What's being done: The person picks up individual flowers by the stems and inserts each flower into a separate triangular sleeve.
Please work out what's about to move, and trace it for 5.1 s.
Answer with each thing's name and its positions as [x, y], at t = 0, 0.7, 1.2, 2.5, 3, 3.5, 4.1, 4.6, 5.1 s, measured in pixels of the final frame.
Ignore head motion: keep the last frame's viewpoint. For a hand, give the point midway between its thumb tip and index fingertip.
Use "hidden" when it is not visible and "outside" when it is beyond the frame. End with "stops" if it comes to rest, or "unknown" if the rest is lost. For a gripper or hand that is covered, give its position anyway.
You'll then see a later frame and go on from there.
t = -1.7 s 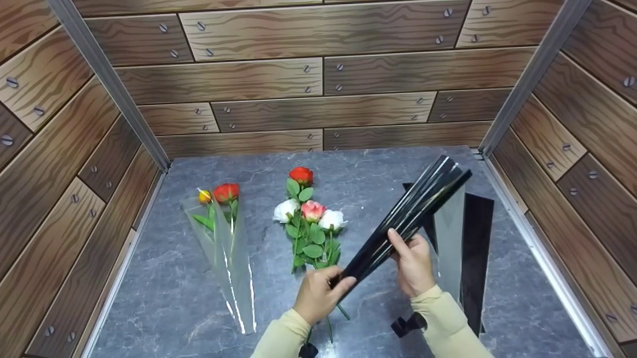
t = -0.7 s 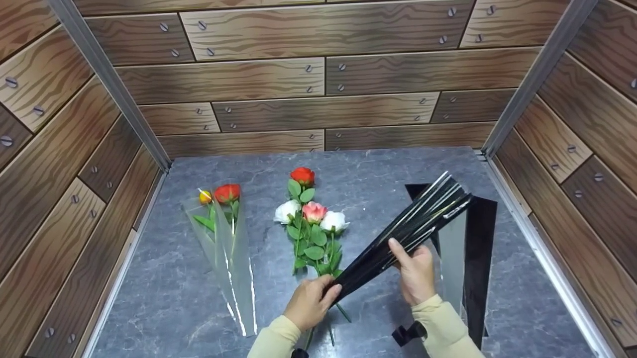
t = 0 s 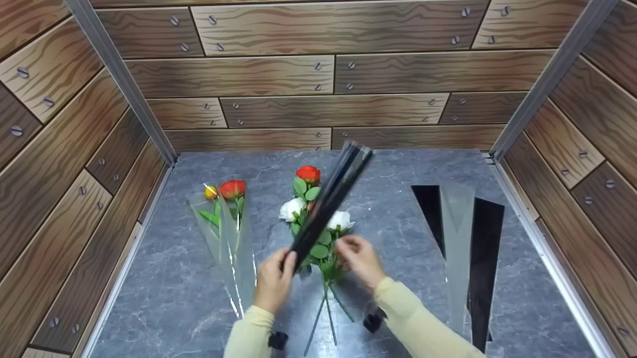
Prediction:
black triangular sleeve: [324, 209] [285, 193] [285, 197] [327, 228] [326, 228] [329, 227] [335, 236] [333, 249] [323, 254]
red rose: [306, 195] [306, 195] [308, 196] [369, 237] [370, 237] [371, 240] [386, 243] [412, 229] [444, 207]
left hand: [306, 255] [278, 245] [279, 248] [310, 272] [310, 272] [310, 266] [310, 267] [306, 271] [294, 273]
right hand: [346, 244] [311, 255] [308, 256] [383, 288] [388, 251] [379, 247] [389, 249] [417, 230] [454, 206]

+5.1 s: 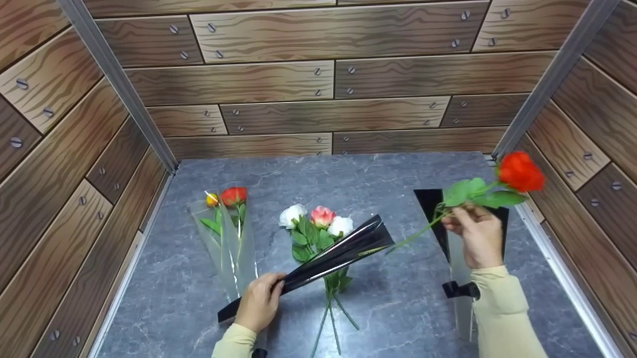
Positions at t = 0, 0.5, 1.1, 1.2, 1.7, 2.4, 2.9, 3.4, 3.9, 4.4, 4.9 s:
black triangular sleeve: [325, 262] [321, 263] [333, 263] [335, 262] [347, 257] [353, 260] [363, 257] [363, 266] stops
red rose: [448, 212] [481, 202] [449, 210] [439, 214] [421, 221] [410, 226] [414, 218] [403, 231] [397, 232] [400, 225] [403, 230]
left hand: [296, 281] [290, 282] [302, 280] [304, 279] [316, 276] [331, 276] [347, 279] [357, 281] stops
right hand: [458, 211] [483, 203] [451, 214] [444, 218] [425, 223] [421, 221] [424, 214] [409, 228] [405, 229] [440, 200] [435, 202]

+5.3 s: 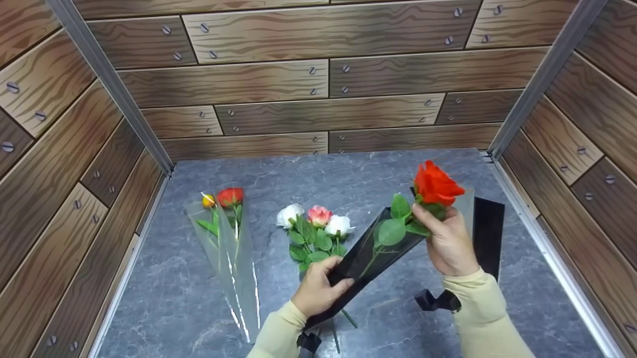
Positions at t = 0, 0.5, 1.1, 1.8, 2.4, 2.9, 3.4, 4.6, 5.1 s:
black triangular sleeve: [362, 265] [366, 266] [357, 269] [353, 264] [351, 262] [350, 261] [354, 257] [407, 232] [395, 236]
red rose: [394, 232] [399, 227] [382, 239] [375, 238] [365, 247] [359, 255] [361, 249] [422, 219] [412, 220]
left hand: [359, 277] [369, 278] [368, 270] [365, 267] [363, 264] [364, 259] [366, 258] [346, 300] [352, 299]
right hand: [420, 207] [425, 203] [404, 206] [436, 185] [417, 212] [408, 220] [397, 210] [477, 181] [462, 186]

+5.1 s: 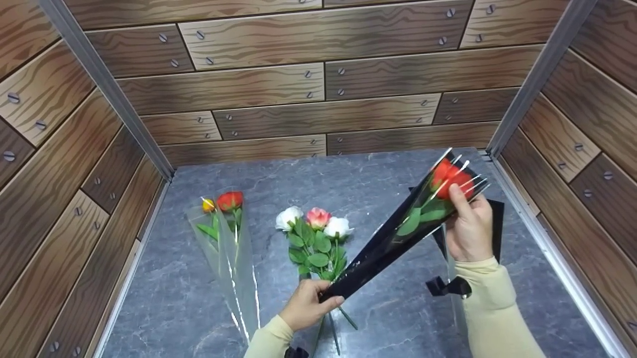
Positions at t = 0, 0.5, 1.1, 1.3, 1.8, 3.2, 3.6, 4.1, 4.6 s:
black triangular sleeve: [392, 237] [367, 229] [318, 230] [296, 235] [265, 239] [250, 254] stops
red rose: [408, 221] [380, 212] [323, 208] [298, 210] [265, 215] [251, 231] stops
left hand: [350, 301] [339, 300] [321, 304] [308, 300] [288, 295] [263, 298] [257, 294] [256, 284] [267, 285]
right hand: [457, 186] [402, 216] [329, 239] [309, 250] [284, 256] [270, 269] [283, 265] [406, 233] [470, 255]

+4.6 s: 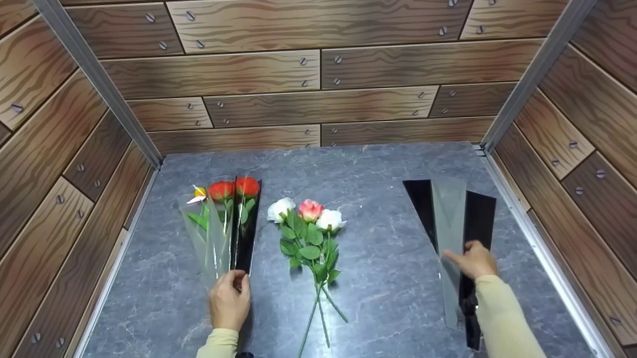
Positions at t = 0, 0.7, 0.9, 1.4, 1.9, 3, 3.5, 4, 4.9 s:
translucent triangular sleeve: [450, 240] [449, 240] [447, 240] [441, 240] [424, 235] [375, 256] [372, 252] [371, 250] [359, 257]
left hand: [257, 277] [265, 287] [265, 288] [285, 284] [316, 282] [357, 279] [330, 274] [289, 275] [262, 271]
right hand: [461, 250] [453, 257] [455, 256] [449, 246] [421, 250] [393, 243] [418, 233] [436, 235] [443, 244]

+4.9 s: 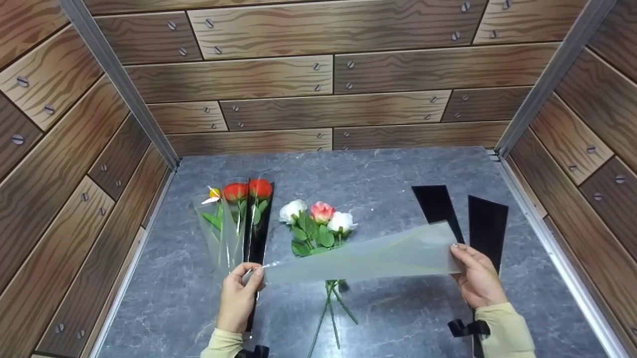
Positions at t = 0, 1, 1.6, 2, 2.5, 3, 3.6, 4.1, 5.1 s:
translucent triangular sleeve: [370, 259] [372, 254] [368, 264] [359, 264] [365, 270] [364, 268] [326, 228] [313, 224] [312, 232]
left hand: [274, 270] [275, 268] [274, 275] [298, 270] [326, 278] [317, 279] [293, 260] [285, 260] [285, 266]
right hand: [455, 248] [460, 244] [459, 247] [442, 250] [453, 253] [443, 256] [407, 246] [358, 247] [361, 243]

